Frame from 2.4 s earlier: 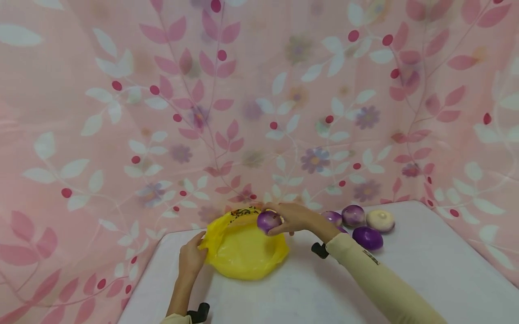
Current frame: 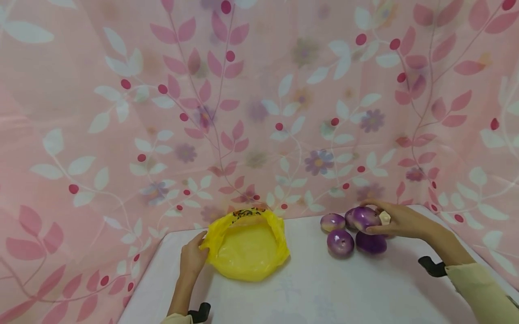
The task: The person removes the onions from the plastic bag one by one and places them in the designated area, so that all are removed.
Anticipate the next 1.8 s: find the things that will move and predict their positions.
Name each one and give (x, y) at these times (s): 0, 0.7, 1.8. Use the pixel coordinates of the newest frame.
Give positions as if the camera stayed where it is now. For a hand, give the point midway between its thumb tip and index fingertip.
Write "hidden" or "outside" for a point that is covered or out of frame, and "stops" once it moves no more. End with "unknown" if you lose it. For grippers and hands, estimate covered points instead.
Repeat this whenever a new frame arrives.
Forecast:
purple onion: (366, 220) (389, 224) (399, 241)
right hand: (364, 220) (390, 223) (399, 240)

